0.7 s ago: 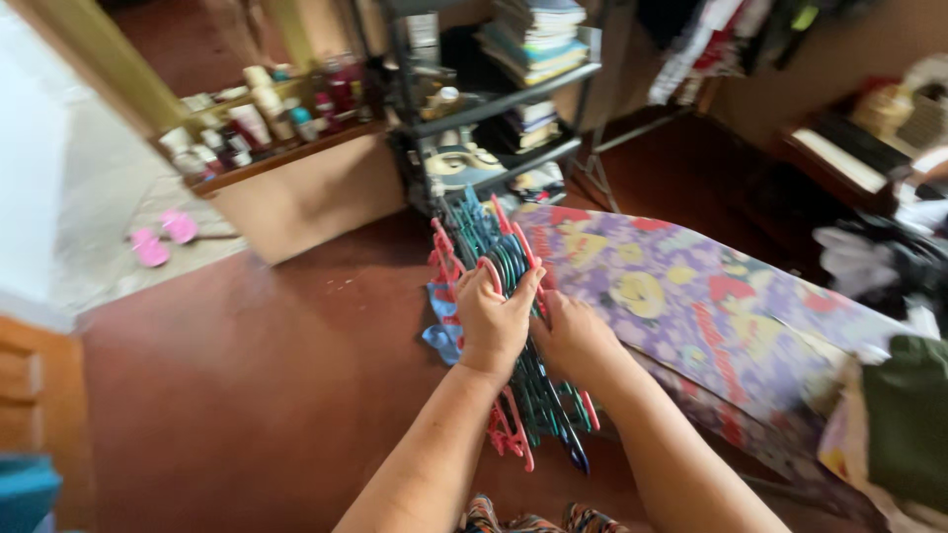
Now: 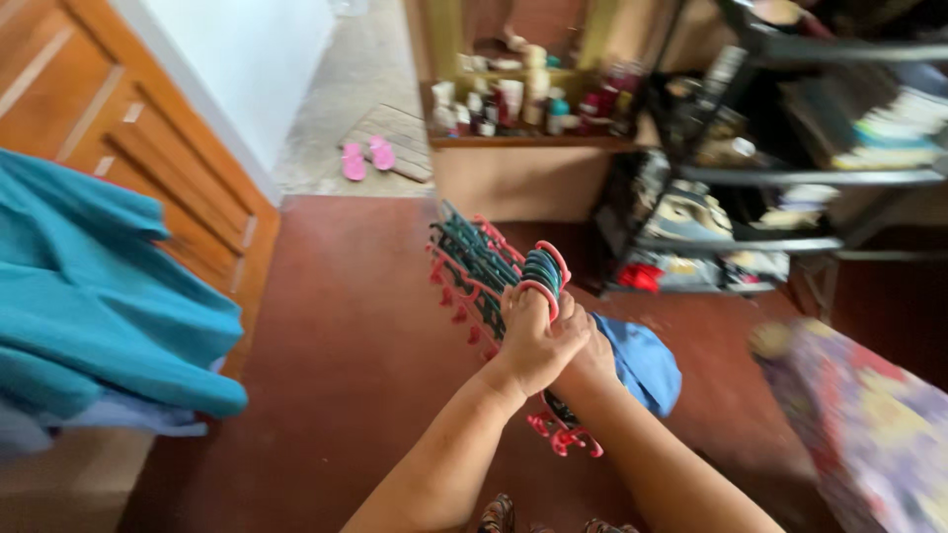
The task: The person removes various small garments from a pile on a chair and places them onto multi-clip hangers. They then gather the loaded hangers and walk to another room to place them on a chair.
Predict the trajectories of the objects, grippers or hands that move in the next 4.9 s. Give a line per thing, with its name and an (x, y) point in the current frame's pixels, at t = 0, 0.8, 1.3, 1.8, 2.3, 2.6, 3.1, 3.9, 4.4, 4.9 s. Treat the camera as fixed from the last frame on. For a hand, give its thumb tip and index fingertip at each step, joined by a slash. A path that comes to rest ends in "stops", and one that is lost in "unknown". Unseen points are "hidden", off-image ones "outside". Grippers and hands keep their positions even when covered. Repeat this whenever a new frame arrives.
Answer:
bundle of red and green clip hangers: (511, 318) (392, 222) (417, 140) (401, 80) (399, 53) (409, 23) (462, 14) (590, 42) (551, 85) (523, 131)
left hand: (585, 327)/(565, 294) (450, 179)/(431, 177) (412, 124)/(393, 106) (339, 62)/(326, 70) (352, 34)/(350, 50) (374, 22)/(377, 39) outside/(426, 17) (480, 15)/(486, 29) (497, 36)/(497, 48) (500, 62)/(498, 69)
right hand: (525, 339)/(552, 308) (426, 238)/(434, 219) (443, 143)/(448, 118) (424, 78)/(430, 60) (419, 51)/(432, 35) (430, 29)/(445, 14) (473, 19)/(493, 10) (583, 53)/(604, 48) (554, 92)/(572, 89) (526, 139)/(538, 132)

